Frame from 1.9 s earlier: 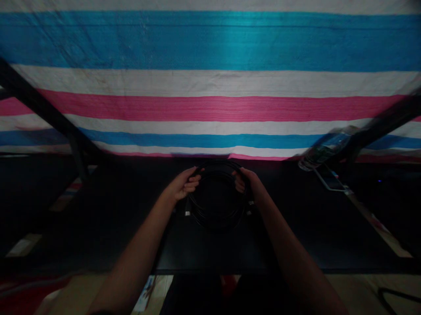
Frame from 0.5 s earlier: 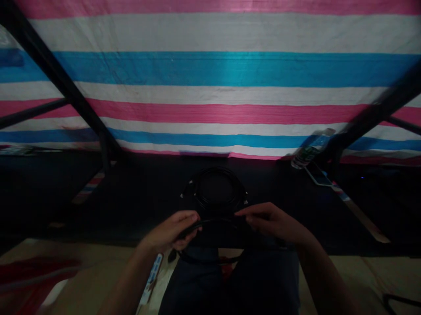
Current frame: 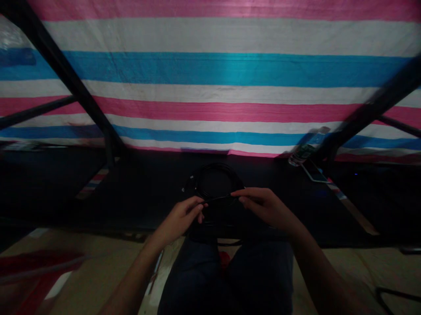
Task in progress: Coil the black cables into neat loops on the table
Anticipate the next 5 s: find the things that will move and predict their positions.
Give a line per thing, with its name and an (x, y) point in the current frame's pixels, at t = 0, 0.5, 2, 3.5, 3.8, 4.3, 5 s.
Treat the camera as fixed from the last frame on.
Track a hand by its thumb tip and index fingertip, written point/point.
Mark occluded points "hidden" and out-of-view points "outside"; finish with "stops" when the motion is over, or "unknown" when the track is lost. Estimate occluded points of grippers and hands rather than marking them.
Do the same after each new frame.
black cable with silver plugs: (219, 219) (222, 225) (222, 220) (224, 196) (217, 199) (228, 196) (219, 211)
left hand: (205, 205)/(208, 208) (200, 214)/(202, 213) (195, 213)/(201, 212) (194, 204)/(198, 203) (200, 204)/(205, 203) (189, 202)/(191, 203) (197, 213)/(201, 212)
right hand: (239, 200)/(229, 197) (268, 226)/(259, 223) (277, 242)/(278, 252) (270, 189)/(257, 184) (238, 205)/(225, 198) (272, 198)/(264, 194) (250, 217)/(238, 211)

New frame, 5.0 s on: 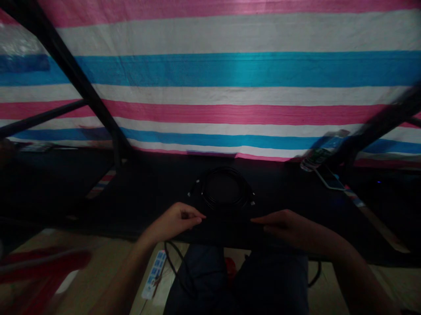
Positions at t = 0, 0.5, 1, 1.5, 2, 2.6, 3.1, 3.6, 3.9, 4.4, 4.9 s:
black cable with silver plugs: (228, 220) (233, 238) (232, 215) (231, 232) (236, 212) (229, 212) (230, 219) (234, 223) (233, 232) (226, 207) (240, 212)
left hand: (204, 221)/(207, 220) (208, 245)/(210, 242) (215, 226)/(222, 221) (208, 234)/(212, 231) (201, 210)/(205, 207) (194, 210)/(195, 211) (196, 222)/(201, 219) (207, 227)/(211, 228) (195, 248)/(194, 254) (159, 205)/(148, 219) (167, 207)/(170, 216)
right hand: (261, 229)/(247, 220) (278, 243)/(266, 239) (265, 221)/(249, 206) (266, 240)/(251, 231) (271, 216)/(269, 224) (269, 216)/(259, 213) (274, 224)/(257, 221) (269, 227)/(257, 228) (273, 217)/(271, 223) unknown

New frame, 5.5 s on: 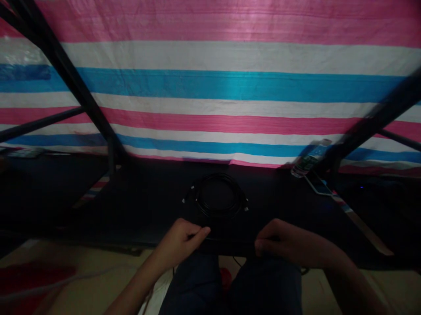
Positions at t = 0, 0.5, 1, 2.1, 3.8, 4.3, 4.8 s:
black cable with silver plugs: (232, 241) (218, 241) (219, 230) (225, 234) (248, 162) (222, 195) (221, 225)
left hand: (208, 229)/(192, 250) (197, 226)/(188, 245) (168, 211)/(160, 230) (214, 224)/(213, 240) (174, 207)/(169, 218) (201, 213)/(204, 205) (202, 205)/(202, 196)
right hand: (253, 246)/(262, 261) (238, 244)/(244, 258) (266, 238)/(276, 253) (234, 238)/(249, 254) (356, 193)/(357, 203) (244, 216)/(242, 215) (209, 258)/(205, 239)

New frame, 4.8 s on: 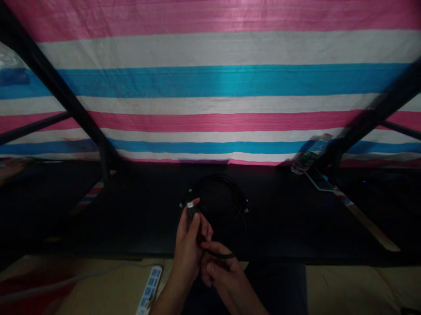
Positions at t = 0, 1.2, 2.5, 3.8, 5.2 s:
black cable with silver plugs: (220, 232) (225, 196) (232, 180) (238, 175) (222, 225)
left hand: (199, 212)/(199, 201) (186, 208)/(191, 216) (186, 214)/(186, 229) (184, 220)/(192, 236) (193, 215)/(192, 226)
right hand: (208, 269)/(203, 248) (262, 195)/(263, 199) (270, 178)/(265, 181) (301, 181)/(294, 205) (248, 238)/(242, 225)

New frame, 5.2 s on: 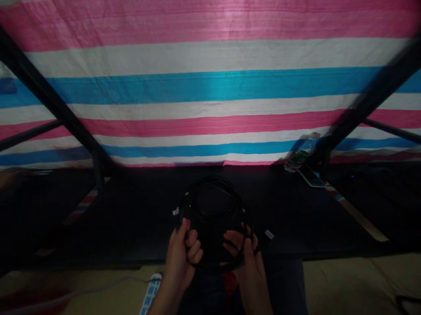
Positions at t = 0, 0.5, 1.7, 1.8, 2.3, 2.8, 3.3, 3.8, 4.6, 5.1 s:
black cable with silver plugs: (218, 226) (229, 222) (267, 198) (266, 199) (267, 199) (266, 197) (266, 193) stops
black cable with silver plugs: (212, 199) (212, 199) (212, 199) (212, 199) (212, 199) (212, 199) (203, 188) (209, 179) (207, 181) (206, 183)
left hand: (189, 218)/(189, 230) (201, 210)/(202, 208) (246, 205)/(249, 202) (228, 190)/(231, 190) (192, 183)/(190, 184) (193, 184)/(193, 182) (190, 172)/(192, 175) (193, 174)/(195, 178) (189, 169)/(194, 178) (183, 170)/(192, 175)
right hand: (244, 238)/(238, 225) (262, 216)/(251, 217) (281, 189)/(285, 189) (281, 189)/(287, 188) (292, 194)/(296, 190) (287, 195)/(285, 192) (218, 173)/(218, 176) (229, 168)/(227, 171) (224, 173)/(224, 175) (230, 165)/(217, 174)

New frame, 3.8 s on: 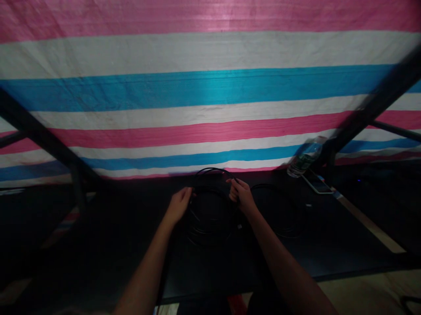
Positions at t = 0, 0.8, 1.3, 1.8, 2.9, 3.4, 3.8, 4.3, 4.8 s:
black cable with silver plugs: (210, 201) (208, 204) (208, 211) (209, 217) (207, 226) (209, 230) (209, 233) (207, 238) (205, 244)
left hand: (190, 188)/(193, 191) (185, 183)/(191, 192) (179, 183)/(189, 190) (192, 192)/(196, 188) (193, 191)/(194, 200) (195, 194)/(196, 186) (198, 194)/(201, 190) (198, 201)/(202, 197) (191, 201)/(195, 199)
right hand: (231, 179)/(228, 182) (226, 184)/(225, 187) (232, 177)/(218, 187) (225, 182)/(214, 186) (220, 190)/(216, 188) (220, 192)/(213, 188) (217, 196)/(210, 190) (238, 190)/(232, 188) (236, 207)/(225, 206)

